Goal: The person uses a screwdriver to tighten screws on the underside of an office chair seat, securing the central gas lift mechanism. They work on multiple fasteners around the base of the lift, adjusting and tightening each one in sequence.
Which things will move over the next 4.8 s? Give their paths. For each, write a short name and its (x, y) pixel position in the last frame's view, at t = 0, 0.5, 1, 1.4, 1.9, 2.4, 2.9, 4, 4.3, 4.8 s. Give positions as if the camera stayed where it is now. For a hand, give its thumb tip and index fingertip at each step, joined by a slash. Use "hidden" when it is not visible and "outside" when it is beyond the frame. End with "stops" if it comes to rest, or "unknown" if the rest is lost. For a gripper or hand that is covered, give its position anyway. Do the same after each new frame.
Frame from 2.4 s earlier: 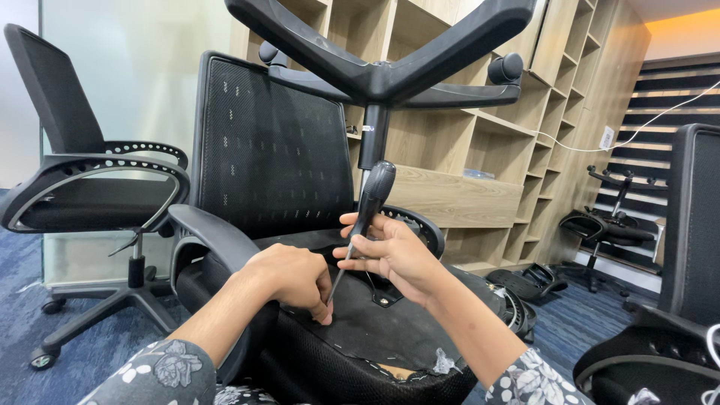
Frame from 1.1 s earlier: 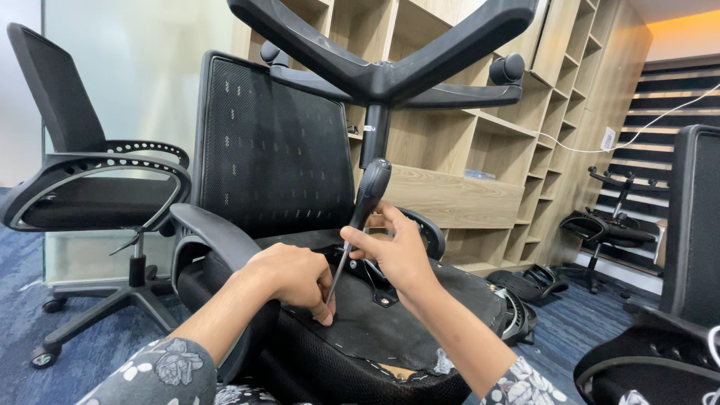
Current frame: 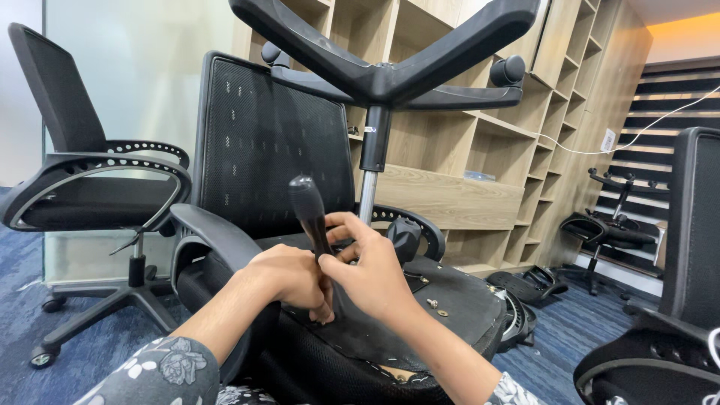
black-handled flathead screwdriver: (319, 240) (356, 225) (390, 249) (387, 268) (388, 270) (383, 274) stops
left hand: (324, 322)/(315, 320) (331, 320)/(320, 311) (343, 313)/(337, 316) (340, 310)/(341, 308) (324, 334)/(340, 327) (333, 310)/(337, 309) (327, 313)/(336, 313) (336, 321)/(341, 303) (335, 313)/(342, 305) (333, 314)/(336, 301)
right hand: (325, 259)/(324, 226) (352, 218)/(349, 221) (394, 229)/(390, 245) (389, 251)/(376, 265) (390, 256)/(378, 271) (385, 259)/(377, 274) stops

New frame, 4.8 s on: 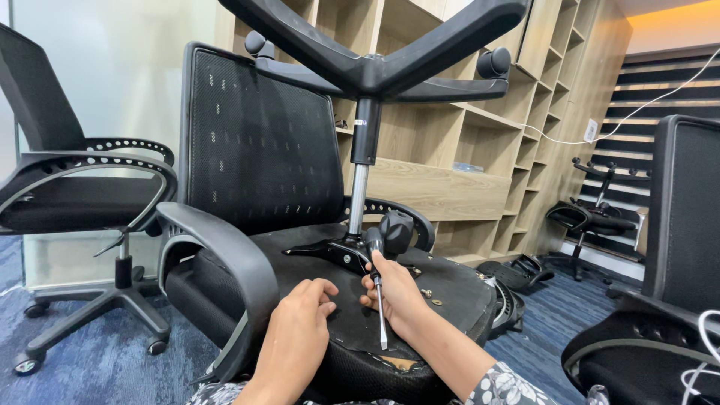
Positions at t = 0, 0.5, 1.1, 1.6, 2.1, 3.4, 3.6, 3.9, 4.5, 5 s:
black-handled flathead screwdriver: (377, 268) (376, 267) (375, 268) (374, 267) (375, 267) (379, 234) (379, 233) (372, 228) (352, 224) (351, 225)
left hand: (326, 304)/(329, 292) (320, 306)/(337, 296) (317, 319)/(340, 278) (334, 307)/(322, 290) (322, 303)/(331, 292) (323, 300)/(328, 301) stops
right hand: (375, 252)/(369, 269) (375, 253)/(368, 270) (375, 253)/(367, 270) (373, 252)/(367, 269) (375, 253)/(367, 268) (391, 226)/(374, 209) (391, 226)/(369, 209) (372, 226)/(358, 211) (335, 260)/(321, 260) (333, 263)/(326, 270)

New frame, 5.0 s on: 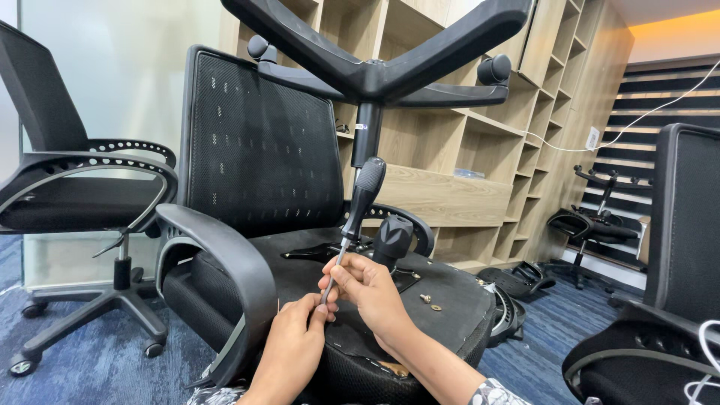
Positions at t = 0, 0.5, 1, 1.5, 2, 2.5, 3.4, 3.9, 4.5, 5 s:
right hand: (333, 267)/(325, 274) (332, 271)/(323, 273) (334, 267)/(326, 269) (338, 264)/(330, 268) (330, 269)/(328, 273) (337, 265)/(334, 270) (340, 265)/(333, 268) (338, 263)/(333, 268) (334, 265)/(330, 269) (332, 267)/(340, 275)

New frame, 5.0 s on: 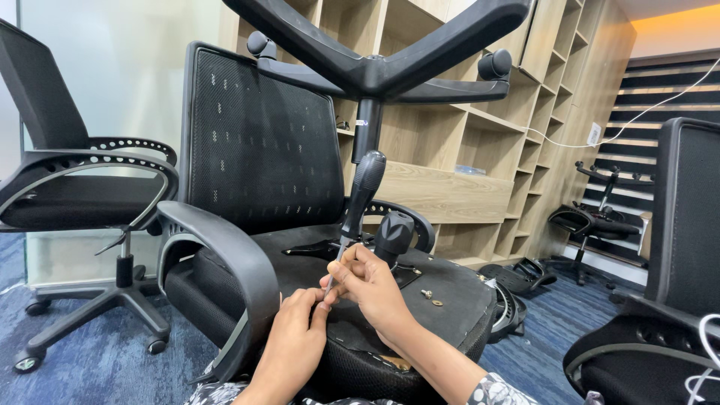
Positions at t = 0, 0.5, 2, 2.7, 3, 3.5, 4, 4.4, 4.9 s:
black-handled flathead screwdriver: (351, 225) (368, 236) (395, 242) (376, 235) (372, 233) (366, 231) (365, 229) (370, 235) (348, 227)
right hand: (334, 264)/(341, 272) (339, 265)/(331, 271) (364, 254)/(354, 267) (347, 258)/(342, 274) (342, 262)/(337, 277) (339, 264)/(335, 277) (332, 268)/(340, 281) (346, 260)/(328, 269) (332, 265)/(326, 281)

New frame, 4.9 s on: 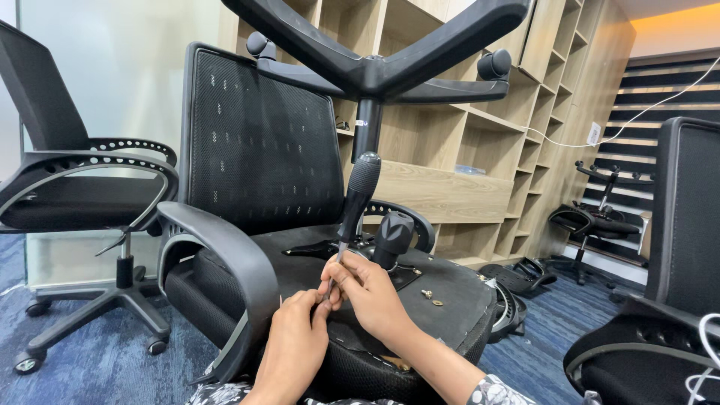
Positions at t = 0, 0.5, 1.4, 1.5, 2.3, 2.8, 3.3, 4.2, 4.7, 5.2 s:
black-handled flathead screwdriver: (348, 227) (346, 229) (355, 227) (351, 226) (359, 231) (369, 231) (355, 228) (363, 232) (369, 238) (353, 229)

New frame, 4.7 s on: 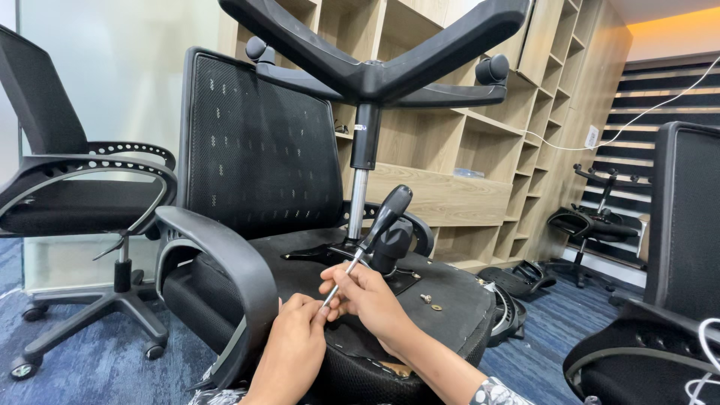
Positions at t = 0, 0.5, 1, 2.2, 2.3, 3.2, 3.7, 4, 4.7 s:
black-handled flathead screwdriver: (368, 242) (352, 233) (358, 236) (364, 239) (364, 241) (353, 234) (332, 233) (320, 231) (356, 236)
right hand: (338, 271)/(324, 278) (328, 276)/(326, 289) (322, 278)/(326, 290) (324, 282)/(331, 295) (322, 282)/(333, 297) (332, 282)/(326, 275) (332, 278)/(321, 280) (325, 277)/(317, 283) (331, 274)/(340, 279)

